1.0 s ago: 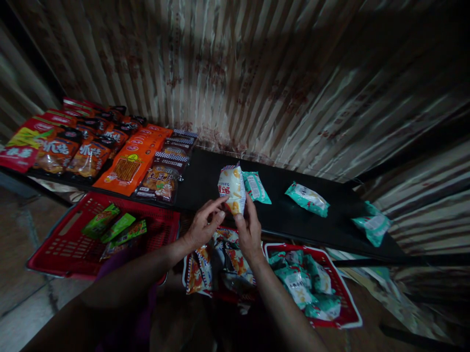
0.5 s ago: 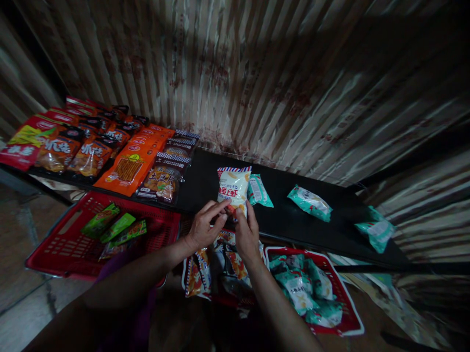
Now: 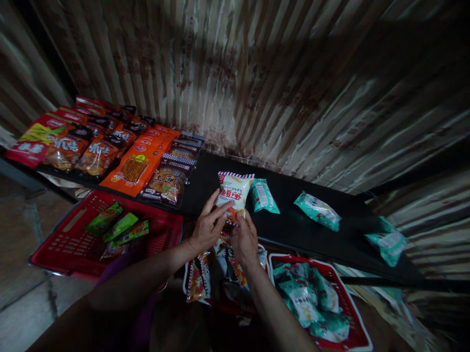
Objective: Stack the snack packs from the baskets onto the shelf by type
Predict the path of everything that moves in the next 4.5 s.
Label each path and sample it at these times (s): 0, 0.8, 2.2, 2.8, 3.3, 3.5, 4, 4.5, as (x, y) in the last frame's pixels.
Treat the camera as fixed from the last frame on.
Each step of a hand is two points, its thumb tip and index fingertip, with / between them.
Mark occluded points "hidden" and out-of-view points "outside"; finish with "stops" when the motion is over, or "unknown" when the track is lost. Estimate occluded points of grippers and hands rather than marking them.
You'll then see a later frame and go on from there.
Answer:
white shrimp snack pack with striped edges: (234, 196) (224, 195) (218, 154) (215, 152) stops
left hand: (224, 215)/(232, 203) (216, 192)/(215, 187) (214, 160)/(213, 149) (212, 158)/(212, 152) (211, 159)/(210, 153) (211, 159)/(209, 153) (212, 161)/(212, 154) (228, 193)/(235, 187)
right hand: (240, 212)/(237, 203) (228, 208)/(225, 204) (220, 159)/(226, 157) (219, 153)/(221, 154) (217, 157)/(224, 153) (217, 157)/(222, 153) (219, 160)/(224, 157) (236, 188)/(231, 184)

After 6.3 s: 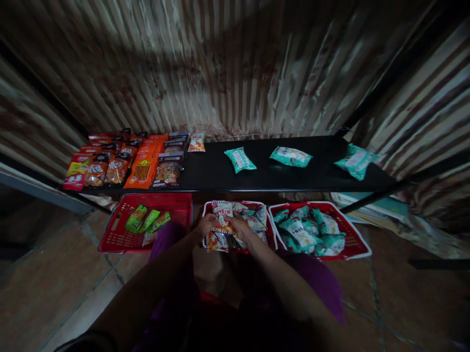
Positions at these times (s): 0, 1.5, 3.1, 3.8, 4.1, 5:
white shrimp snack pack with striped edges: (222, 217) hidden (223, 216) (222, 216) (220, 213) (230, 198)
red basket with green snack packs: (148, 223) (148, 223) hidden hidden (131, 218) (131, 218)

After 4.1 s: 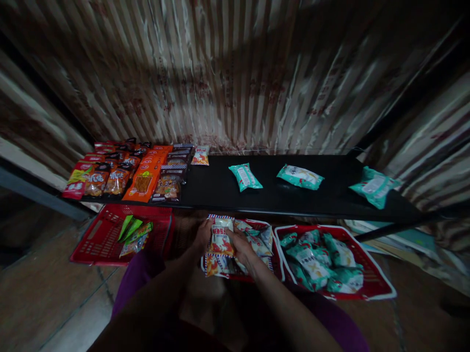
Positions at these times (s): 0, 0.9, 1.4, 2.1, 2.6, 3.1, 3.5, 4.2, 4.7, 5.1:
white shrimp snack pack with striped edges: (221, 236) (233, 222) (228, 199) (229, 192) (219, 187) (216, 182) stops
left hand: (217, 219)/(219, 224) (230, 208)/(230, 210) (222, 188)/(226, 191) (221, 193)/(223, 188) (215, 187)/(218, 186) (209, 182)/(214, 180) (212, 186)/(215, 188) (207, 184)/(209, 186) (207, 185)/(209, 186) (208, 185)/(207, 176)
right hand: (225, 228)/(225, 227) (242, 206)/(242, 207) (235, 180)/(236, 185) (237, 173)/(237, 180) (232, 178)/(233, 177) (221, 184)/(223, 180) (224, 182)/(226, 181) (217, 187)/(220, 181) (218, 187)/(224, 180) (219, 189)/(225, 178)

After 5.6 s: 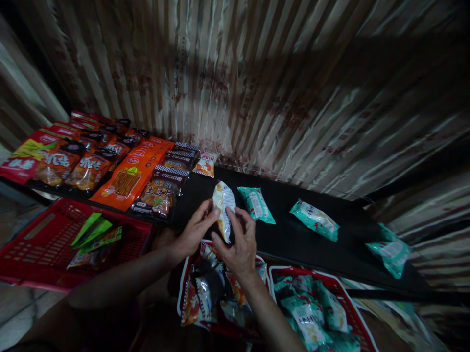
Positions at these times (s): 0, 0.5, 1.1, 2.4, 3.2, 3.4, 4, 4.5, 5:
white shrimp snack pack with striped edges: (223, 210) (218, 212) (228, 234) (209, 215) (224, 206) (225, 206) (224, 204) (226, 201) (233, 202)
left hand: (220, 211)/(221, 201) (218, 213)/(218, 203) (228, 236)/(229, 224) (199, 193)/(200, 202) (218, 212)/(216, 202) (220, 220)/(217, 203) (220, 220)/(218, 201) (219, 220)/(220, 201) (219, 221)/(227, 210)
right hand: (216, 232)/(227, 209) (241, 222)/(245, 209) (248, 214)/(249, 214) (218, 232)/(219, 216) (228, 225)/(228, 219) (228, 224)/(229, 218) (231, 225)/(234, 211) (229, 227)/(234, 209) (230, 221)/(234, 208)

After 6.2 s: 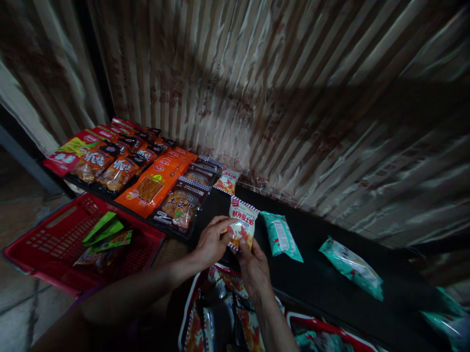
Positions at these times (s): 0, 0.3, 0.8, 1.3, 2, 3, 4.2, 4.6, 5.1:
white shrimp snack pack with striped edges: (241, 226) (238, 213) (233, 196) (230, 188) (226, 188) (225, 188) stops
white shrimp snack pack with striped edges: hidden hidden hidden hidden hidden hidden (218, 332) (218, 327) (216, 309)
left hand: (229, 234)/(238, 222) (224, 219)/(235, 209) (221, 210)/(229, 195) (219, 206)/(227, 193) (219, 210)/(226, 195) (222, 210)/(227, 199) (210, 324)/(210, 321) (212, 310)/(218, 315) (220, 301)/(216, 298)
right hand: (242, 237)/(240, 230) (243, 224)/(238, 220) (237, 203)/(235, 202) (232, 194)/(231, 194) (230, 193)/(235, 191) (232, 198)/(237, 194) outside/(241, 319) (228, 343)/(233, 296) (218, 332)/(221, 301)

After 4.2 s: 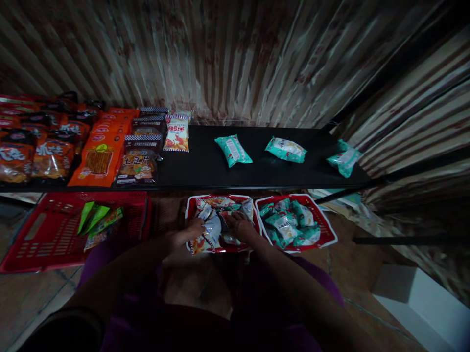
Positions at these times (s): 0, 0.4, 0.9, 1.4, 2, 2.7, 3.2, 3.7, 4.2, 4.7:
white shrimp snack pack with striped edges: (211, 230) (207, 226) (205, 219) (203, 221) (206, 223) (205, 188) (201, 178) (192, 170) (198, 167) (191, 161)
left hand: (204, 229)/(205, 227) (200, 220)/(206, 221) (205, 213)/(203, 214) (200, 214)/(198, 213) (201, 207)/(200, 206) (192, 184)/(195, 182) (194, 174)/(195, 173) (183, 166)/(185, 169) (189, 169)/(191, 168) (188, 167)/(188, 166)
right hand: (230, 231)/(225, 217) (217, 231)/(214, 206) (210, 229)/(208, 213) (210, 213)/(210, 210) (210, 210)/(207, 210) (214, 174)/(211, 176) (209, 162)/(207, 167) (201, 166)/(202, 162) (204, 163)/(204, 160) unknown

